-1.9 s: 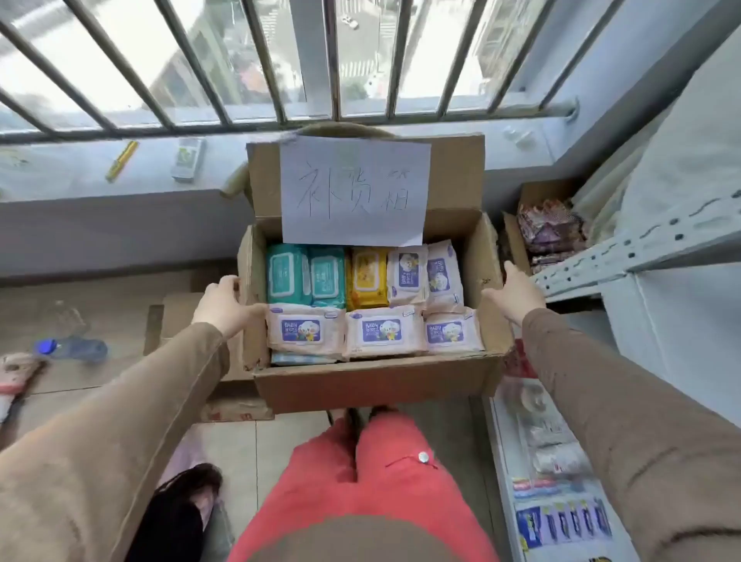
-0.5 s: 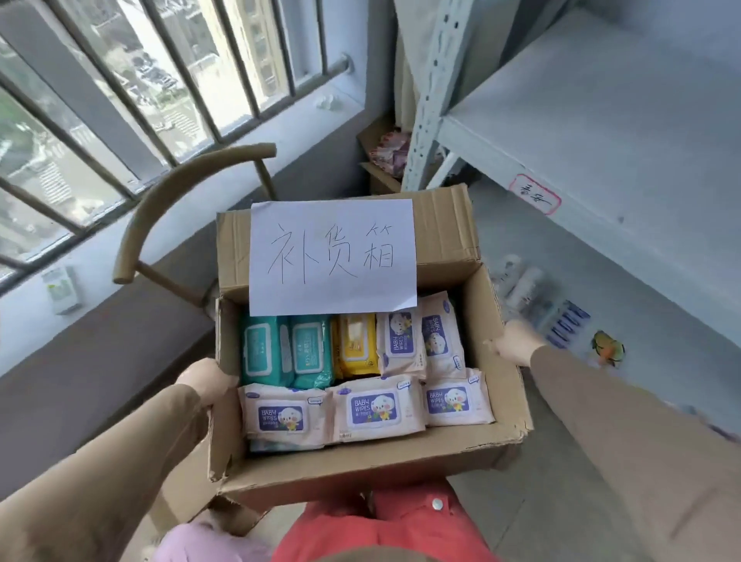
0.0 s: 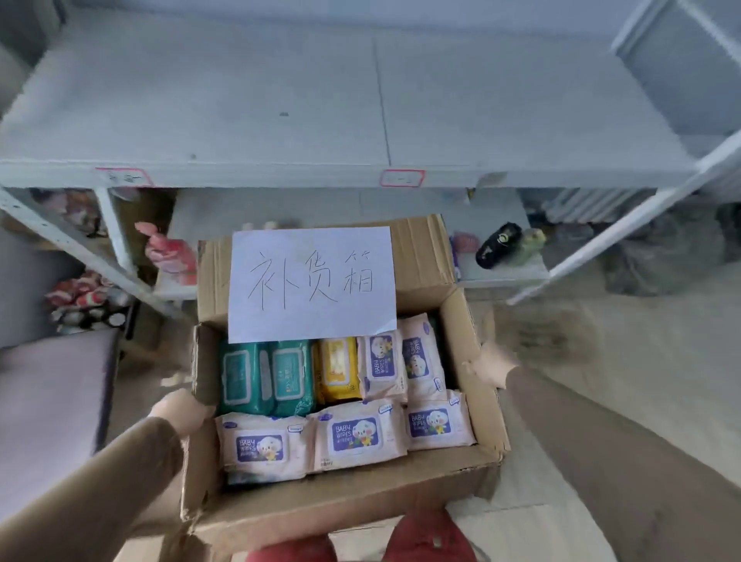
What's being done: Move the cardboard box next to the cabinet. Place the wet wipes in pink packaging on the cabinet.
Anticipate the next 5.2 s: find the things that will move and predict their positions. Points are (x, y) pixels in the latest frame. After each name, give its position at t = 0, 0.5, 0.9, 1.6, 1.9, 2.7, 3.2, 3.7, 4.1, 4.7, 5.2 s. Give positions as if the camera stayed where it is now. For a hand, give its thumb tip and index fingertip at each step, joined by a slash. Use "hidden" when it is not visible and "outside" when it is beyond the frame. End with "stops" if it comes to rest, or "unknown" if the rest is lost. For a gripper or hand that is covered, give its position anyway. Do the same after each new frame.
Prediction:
cardboard box with paper sign: (355, 385) (557, 363) (593, 331) (576, 322) (568, 320) stops
pink wet wipes pack: (299, 449) (491, 386) (539, 347) (544, 344) (539, 345) (539, 350) (553, 347) (523, 298) (363, 226) (159, 49) outside
pink wet wipes pack: (373, 422) (564, 408) (597, 366) (585, 347) (578, 346) (573, 348) (588, 343) (573, 269) (471, 174) (257, 12) outside
pink wet wipes pack: (378, 361) (587, 355) (617, 328) (589, 310) (580, 309) stops
pink wet wipes pack: (409, 351) (627, 361) (649, 331) (610, 311) (601, 310) stops
pink wet wipes pack: (430, 399) (617, 427) (640, 390) (613, 354) (605, 352) stops

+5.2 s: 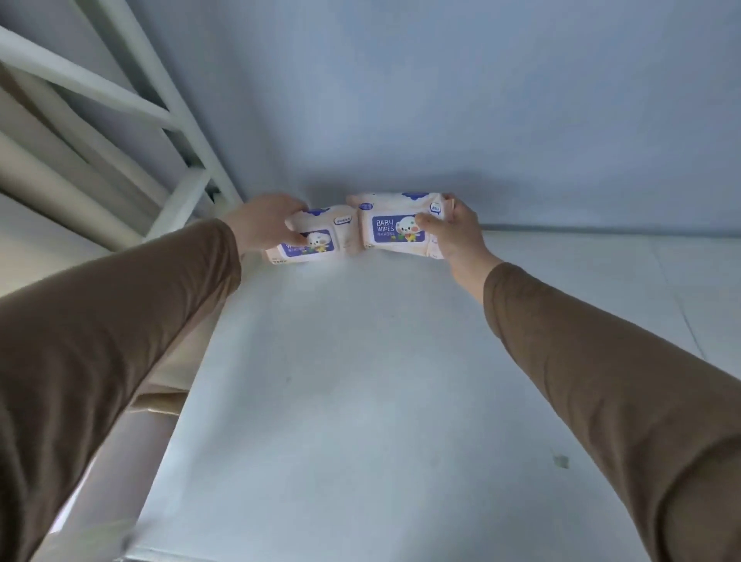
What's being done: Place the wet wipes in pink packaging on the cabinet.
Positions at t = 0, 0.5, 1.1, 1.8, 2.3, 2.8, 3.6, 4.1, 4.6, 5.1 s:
pink wet wipes pack: (310, 238) (302, 219) (291, 202) stops
pink wet wipes pack: (399, 226) (388, 216) (385, 202) stops
left hand: (306, 243)/(304, 225) (303, 227)/(286, 205) (354, 238)/(352, 198) outside outside outside outside outside outside outside
right hand: (417, 223)/(425, 213) (391, 224)/(408, 209) (450, 261)/(472, 240) outside outside outside outside outside outside outside

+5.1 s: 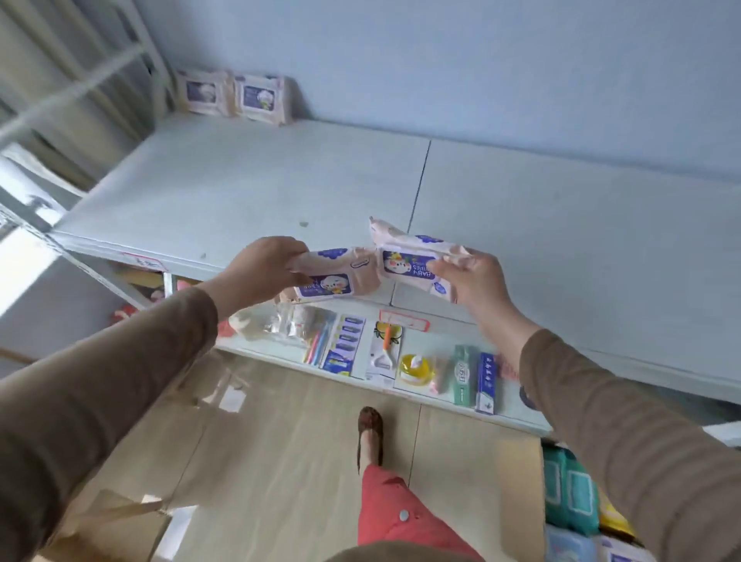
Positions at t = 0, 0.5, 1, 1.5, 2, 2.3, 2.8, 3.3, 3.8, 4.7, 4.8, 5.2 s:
pink wet wipes pack: (326, 276) (240, 154) (210, 111) (211, 112) (207, 103) (199, 96) stops
pink wet wipes pack: (417, 262) (314, 140) (267, 108) (258, 110) (263, 111) (265, 103) stops
pink wet wipes pack: (685, 518) (685, 518) (685, 518) (685, 518) (685, 518) (685, 518) (685, 518) (685, 518) (685, 518) (678, 514) (674, 513) (713, 544)
left hand: (310, 281)/(304, 270) (223, 152)/(219, 144) (192, 101)/(194, 96) (202, 112)/(200, 86) (202, 115)/(198, 78) (240, 123)/(245, 91) (415, 258)/(430, 234) (600, 442)/(620, 422) (645, 507)/(662, 492) outside/(616, 540) outside/(616, 539) outside/(639, 555)
right hand: (428, 264)/(435, 268) (319, 135)/(327, 140) (265, 103)/(274, 106) (253, 107)/(280, 101) (269, 122)/(297, 112) (296, 143)/(316, 130) (462, 299)/(485, 282) (649, 493)/(667, 488) outside (675, 528)/(699, 534) (669, 528)/(693, 533) (706, 551)/outside

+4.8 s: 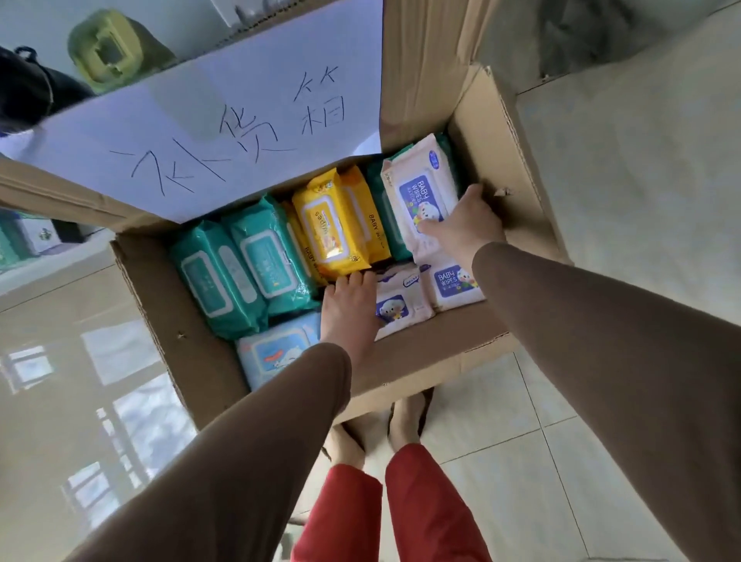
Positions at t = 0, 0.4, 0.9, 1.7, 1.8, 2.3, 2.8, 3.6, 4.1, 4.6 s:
pink wet wipes pack: (389, 306) (371, 315) outside hidden hidden hidden hidden hidden hidden hidden
pink wet wipes pack: (421, 197) (422, 233) hidden hidden hidden hidden hidden hidden hidden hidden
left hand: (376, 316)/(367, 284) (350, 334)/(351, 311) outside unknown
right hand: (421, 223)/(460, 204) (424, 248)/(438, 260) unknown

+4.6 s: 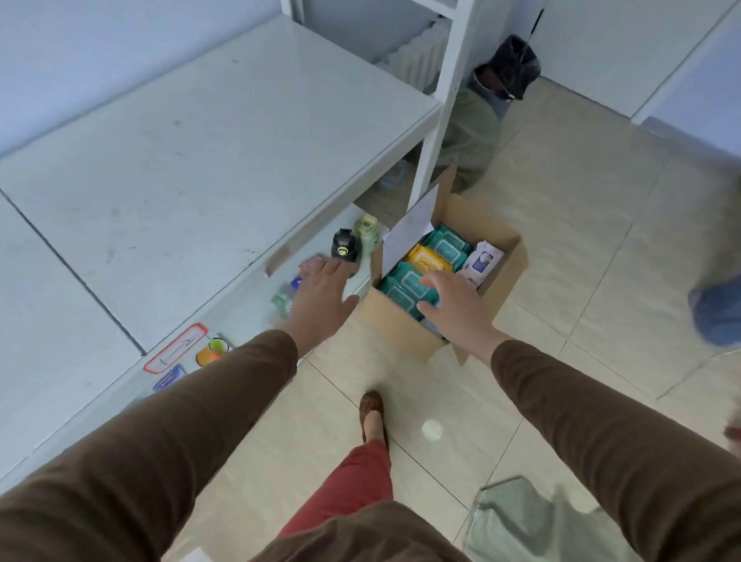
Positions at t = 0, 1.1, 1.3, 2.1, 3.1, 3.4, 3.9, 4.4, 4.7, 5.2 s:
pink wet wipes pack: (459, 288) (459, 288) (459, 288) (460, 262) outside outside outside outside outside outside
pink wet wipes pack: (482, 263) (482, 263) (482, 263) (485, 236) (45, 365) outside outside outside outside outside
left hand: (356, 296)/(354, 269) (463, 282)/(454, 276) (456, 290)/(450, 286) (465, 272)/(455, 269) outside outside outside outside outside outside
right hand: (421, 300)/(421, 281) (492, 250)/(484, 243) (484, 247)/(474, 245) (499, 229)/(490, 225) (77, 341)/(97, 317) outside outside outside outside outside

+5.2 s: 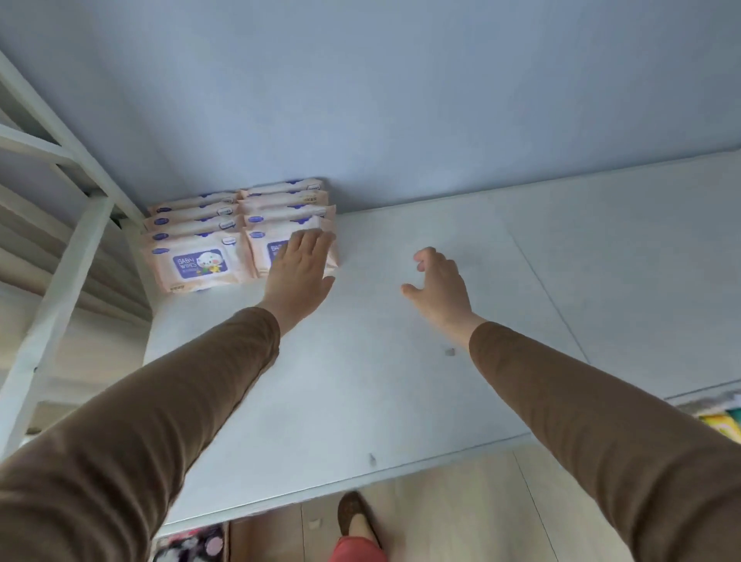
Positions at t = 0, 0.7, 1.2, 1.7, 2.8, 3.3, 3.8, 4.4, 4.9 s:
pink wet wipes pack: outside outside outside outside outside outside outside (329, 370) (212, 287)
pink wet wipes pack: outside outside outside outside outside outside outside (413, 293) (302, 267)
left hand: (328, 280)/(328, 242) outside outside outside outside outside outside/(698, 532) (322, 388)/(307, 364) (216, 297)/(215, 267)
right hand: (406, 287)/(418, 264) outside outside outside outside outside outside (438, 285)/(434, 275) (315, 264)/(316, 249)

